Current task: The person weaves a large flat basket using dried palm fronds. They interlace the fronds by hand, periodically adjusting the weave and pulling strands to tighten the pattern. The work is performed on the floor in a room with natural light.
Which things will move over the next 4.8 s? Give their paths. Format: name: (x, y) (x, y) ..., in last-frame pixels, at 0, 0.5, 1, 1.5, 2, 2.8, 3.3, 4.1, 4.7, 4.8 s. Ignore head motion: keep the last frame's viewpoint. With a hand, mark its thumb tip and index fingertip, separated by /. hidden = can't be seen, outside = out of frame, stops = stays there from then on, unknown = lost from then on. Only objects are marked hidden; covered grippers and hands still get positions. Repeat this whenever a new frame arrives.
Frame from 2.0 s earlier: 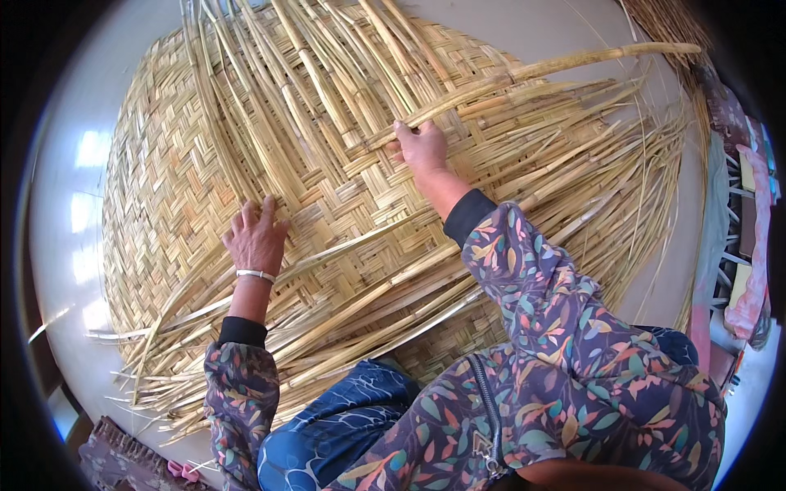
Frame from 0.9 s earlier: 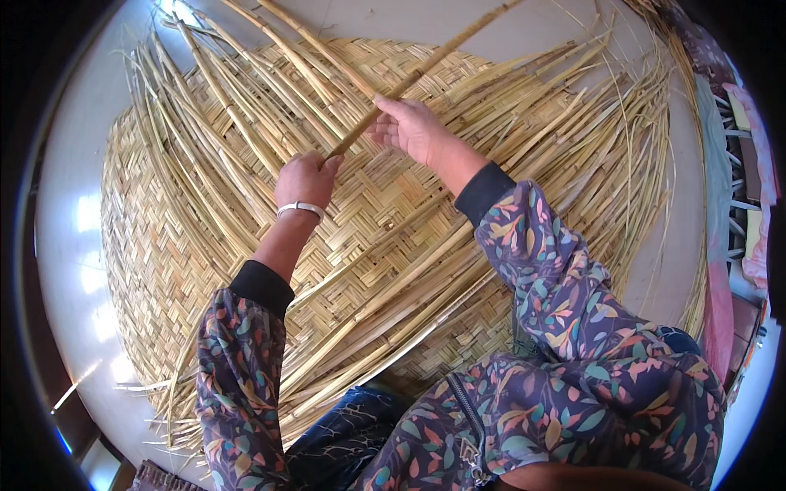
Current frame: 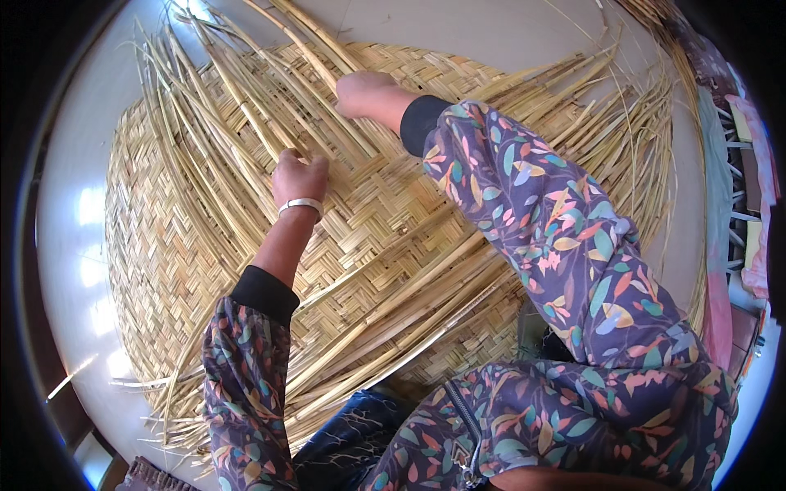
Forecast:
thick flattened reed strip: (314, 64) hidden hidden hidden hidden (302, 36) (392, 57) (471, 81) (474, 88) (465, 91)
left hand: (317, 156)/(302, 159) (308, 162)/(301, 159) (306, 153)/(302, 147) (288, 143)/(300, 149) (316, 148)/(317, 146) (335, 157)/(345, 146) (312, 166)/(322, 163) (330, 207)/(311, 183) (343, 213)/(330, 186) (340, 213)/(329, 188)
right hand: (345, 102)/(350, 96) (316, 113)/(334, 110) (331, 117)/(340, 111) (326, 118)/(330, 111) (325, 79)/(318, 92) (286, 49)/(291, 35) (380, 36)/(383, 43) (437, 88)/(446, 93) (448, 98)/(453, 107) (440, 106)/(444, 117)

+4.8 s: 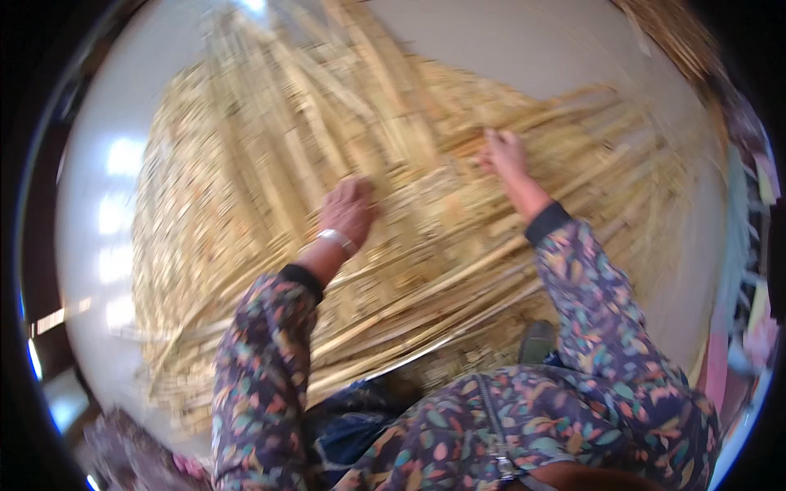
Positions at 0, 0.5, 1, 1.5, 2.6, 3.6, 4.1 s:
long tapered split reed strip: hidden (242, 299) (242, 299) (192, 313) (183, 314) (60, 364) hidden
left hand: (377, 211)/(371, 186) (219, 278)/(220, 279) (175, 306)/(179, 311) (185, 305)/(187, 302) (176, 311)/(181, 304) (77, 344)/(85, 334) (147, 310)/(168, 318)
right hand: (486, 130)/(487, 141) (438, 177)/(438, 147) (453, 168)/(449, 141) (455, 170)/(450, 142) (456, 169)/(450, 141) (321, 168)/(325, 149) unknown

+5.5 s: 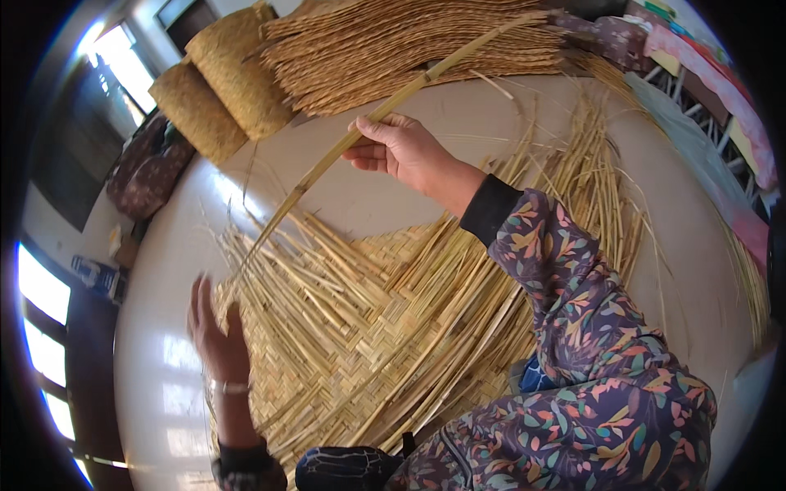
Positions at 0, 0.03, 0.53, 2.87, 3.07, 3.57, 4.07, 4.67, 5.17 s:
long tapered split reed strip: (325, 163) (317, 172) (301, 199) (351, 293) (421, 289) (447, 283) (438, 284) stops
left hand: (224, 313)/(199, 287) (238, 286)/(214, 256) (281, 212)/(277, 211) unknown
right hand: (361, 115)/(353, 126) (353, 126)/(347, 137) (340, 165)/(327, 183) (358, 271)/(356, 281) (408, 295)/(406, 307) (428, 315)/(430, 321) (425, 312)/(428, 318) stops

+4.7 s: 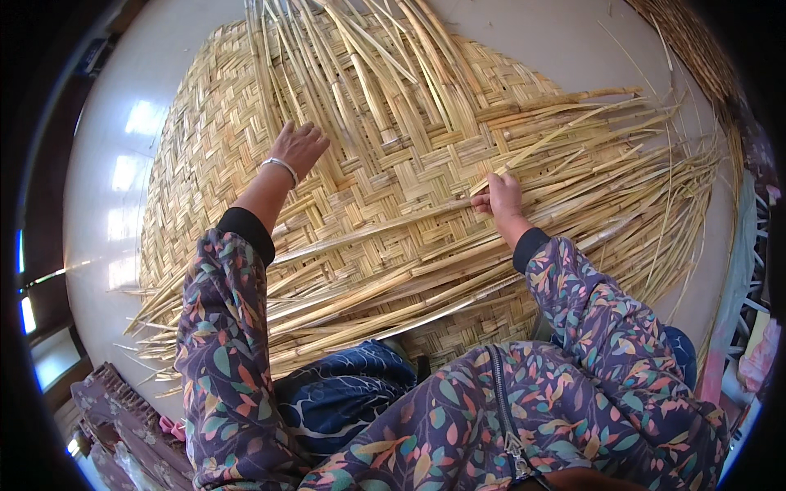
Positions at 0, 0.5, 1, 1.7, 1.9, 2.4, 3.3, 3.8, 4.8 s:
left hand: (310, 154)/(321, 142) (313, 174)/(310, 176) (320, 185)/(315, 188) (316, 184)/(315, 186) (322, 181)/(319, 183) (318, 185)/(316, 186) (315, 186)/(313, 185) (316, 186)/(311, 184) (360, 136)/(365, 129)

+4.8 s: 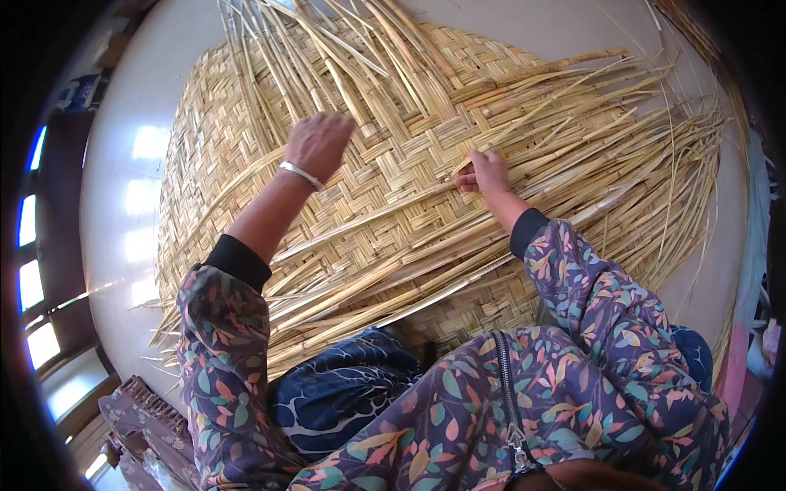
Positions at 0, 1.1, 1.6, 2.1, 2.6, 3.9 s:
long tapered split reed strip: (504, 133) (314, 142) (305, 157) (295, 167) (303, 177) (279, 188)
left hand: (338, 135)/(343, 128) (298, 137)/(312, 133) (303, 155)/(309, 155) (287, 160)/(289, 164) (304, 174)/(304, 179) (270, 172)/(276, 172)
right hand: (471, 149)/(467, 161) (376, 191)/(361, 197) (375, 195)/(367, 200) (367, 211)/(354, 223) (359, 222)/(358, 224) (391, 269)/(398, 274)

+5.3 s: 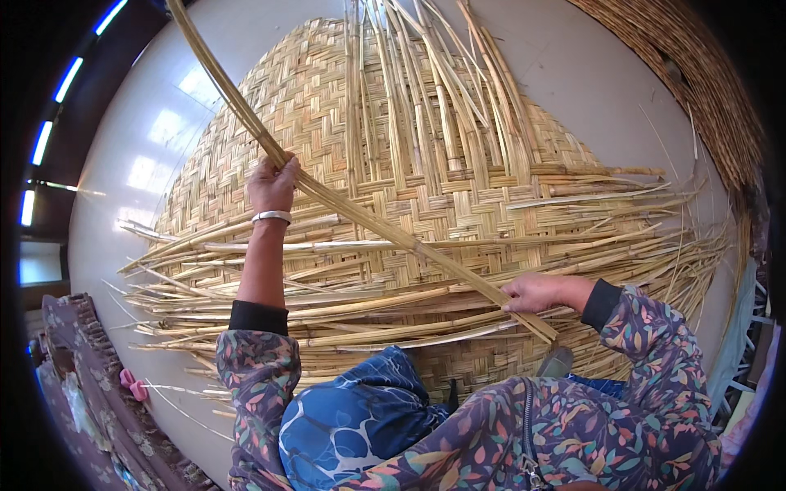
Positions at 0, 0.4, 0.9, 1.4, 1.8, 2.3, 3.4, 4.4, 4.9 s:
long tapered split reed strip: (313, 188) (306, 197) (305, 203) (317, 202) (338, 193) (421, 143) (388, 148) (403, 136) (405, 139)
left hand: (294, 158)/(291, 155) (279, 168)/(276, 166) (268, 172)/(267, 170) (255, 175)/(257, 175) (238, 166)/(245, 161) (406, 215)/(413, 216) (400, 235)/(407, 242) (383, 223)/(371, 233) (379, 221)/(371, 234)
right hand: (505, 311)/(509, 306) (520, 296)/(525, 291) (529, 288)/(534, 287) (547, 285)/(551, 282) (545, 273)/(553, 268) (416, 190)/(423, 202) (387, 222)/(398, 225) (390, 187)/(403, 194) (391, 185)/(400, 191)

